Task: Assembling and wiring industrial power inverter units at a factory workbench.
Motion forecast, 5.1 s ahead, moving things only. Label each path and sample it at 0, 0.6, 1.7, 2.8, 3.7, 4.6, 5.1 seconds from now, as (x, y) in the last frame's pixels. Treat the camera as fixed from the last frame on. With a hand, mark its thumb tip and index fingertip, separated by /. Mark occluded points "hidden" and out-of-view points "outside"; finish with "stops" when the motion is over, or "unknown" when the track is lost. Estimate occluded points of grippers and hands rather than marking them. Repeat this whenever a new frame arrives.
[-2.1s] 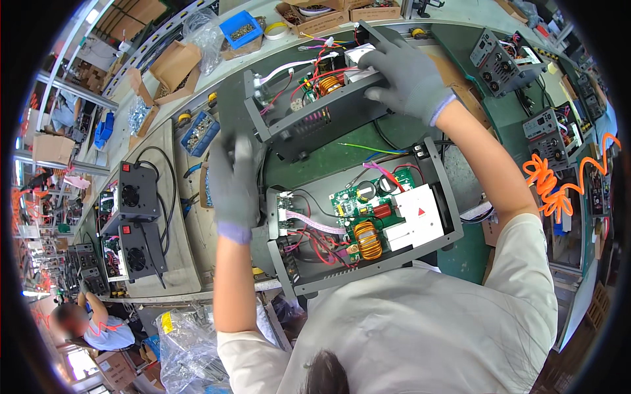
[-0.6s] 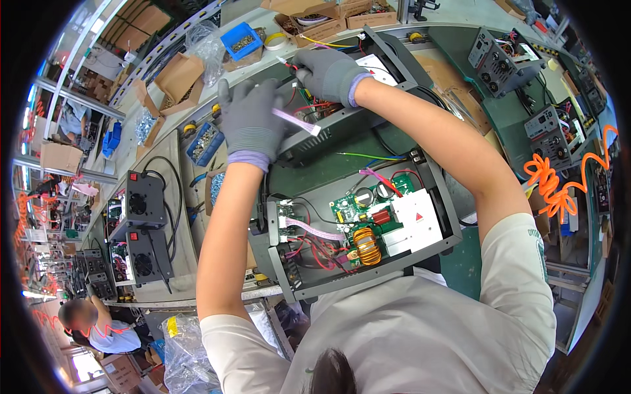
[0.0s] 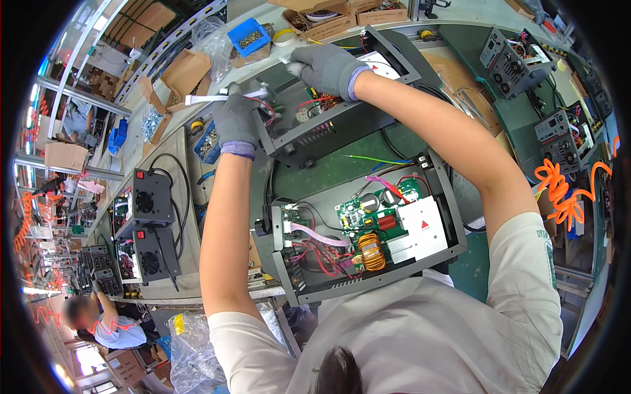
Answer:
open gray inverter chassis: (330, 98) (339, 117) (346, 122) (347, 118) (353, 116) stops
white and lilac ribbon cable: (222, 98) (218, 107) (218, 108) (218, 113) (223, 118) (221, 120) (223, 114)
red wire with white connector: (264, 106) (271, 132) (270, 130) (272, 136) (281, 132) (280, 133) (279, 127)
left hand: (233, 82)/(244, 89) (245, 97)/(264, 91) (245, 96)/(260, 88) (247, 105)/(265, 94) (261, 103)/(268, 95) (258, 105)/(270, 95) (258, 102)/(268, 90)
right hand: (287, 69)/(295, 64) (308, 130)/(304, 127) (296, 127)/(301, 122) (338, 143)/(322, 148) (290, 99)/(277, 90) (298, 135)/(297, 123) (299, 130)/(299, 121)

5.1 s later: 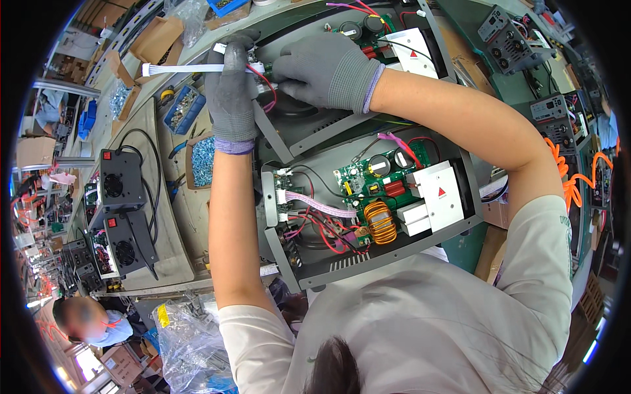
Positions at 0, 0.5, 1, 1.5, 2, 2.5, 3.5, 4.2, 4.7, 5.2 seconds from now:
white and lilac ribbon cable: (195, 68) (196, 67) (197, 77) (195, 79) (195, 79) (194, 81) (220, 54) (210, 53) (219, 73) (198, 78)
red wire with white connector: (262, 79) (263, 78) (259, 84) (278, 61) (285, 82) (279, 85) (289, 67) (289, 67) hidden hidden
left hand: (238, 52)/(250, 39) (235, 45)/(255, 36) (225, 51)/(258, 46) (206, 61)/(250, 44) (215, 54)/(249, 41) (205, 57)/(241, 45) (261, 41)/(265, 44) (262, 44)/(263, 47) (261, 54)/(265, 49) (233, 49)/(250, 40)
right hand: (285, 84)/(285, 73) (281, 84)/(286, 73) (281, 95)/(286, 80) (274, 77)/(272, 75) (285, 64)/(283, 54) (271, 56)/(275, 50) (343, 14)/(341, 3) (307, 33)/(311, 23) (283, 67)/(286, 52) (277, 88)/(279, 88)

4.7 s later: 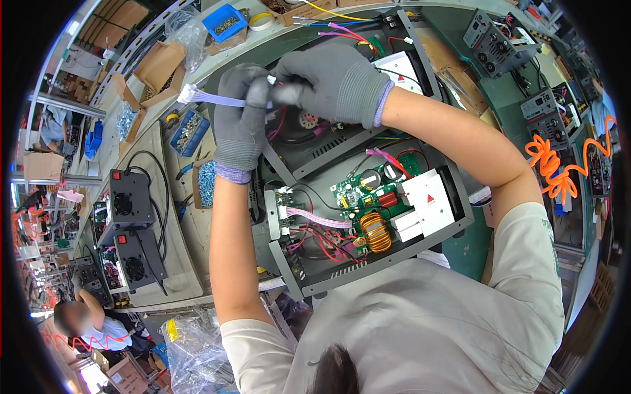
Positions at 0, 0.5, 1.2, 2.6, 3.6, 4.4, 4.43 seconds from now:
open gray inverter chassis: (340, 97) (338, 102) (341, 102) (317, 76) (325, 86) (290, 102) (288, 104)
white and lilac ribbon cable: (222, 100) (204, 105) (206, 105) (282, 46) (302, 76) (240, 126) (239, 131)
left hand: (259, 82)/(262, 76) (233, 79)/(248, 68) (237, 76)/(254, 71) (273, 73)/(258, 53) (301, 74)/(291, 65) (250, 119)/(240, 119) (248, 125)/(238, 124)
right hand: (279, 93)/(282, 78) (275, 113)/(277, 112) (281, 116)/(280, 113) (315, 33)/(305, 29) (376, 36)/(363, 14) (324, 55)/(310, 18) (324, 58)/(309, 20)

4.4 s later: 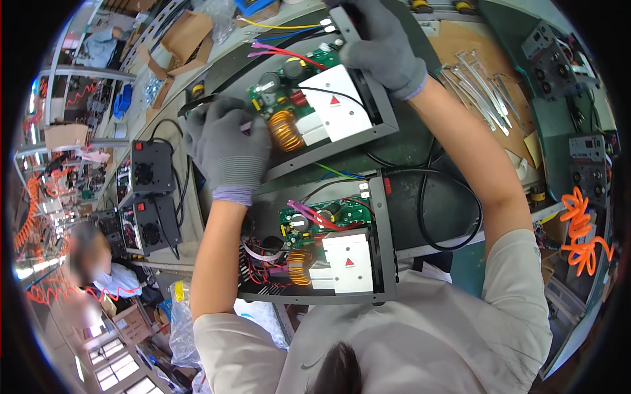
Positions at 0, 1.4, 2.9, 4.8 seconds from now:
open gray inverter chassis: (294, 106) (260, 134) (264, 137) (268, 133)
white and lilac ribbon cable: (246, 126) (244, 148) hidden hidden
left hand: (255, 120)/(246, 117) (251, 140)/(243, 140) (250, 138)/(239, 141) (238, 131)/(208, 79)
right hand: (340, 54)/(325, 5) (343, 100)/(356, 47) (337, 93)/(330, 34) (348, 97)/(329, 34)

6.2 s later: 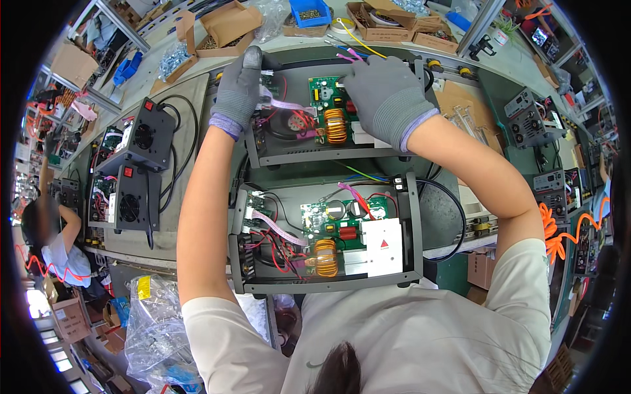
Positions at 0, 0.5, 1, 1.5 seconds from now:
left hand: (255, 47)/(272, 64) (277, 59)/(273, 63) (275, 55)/(272, 61) (271, 59)/(265, 67)
right hand: (362, 104)/(362, 93) (347, 90)/(337, 84) (387, 94)/(364, 81) (405, 37)/(414, 14)

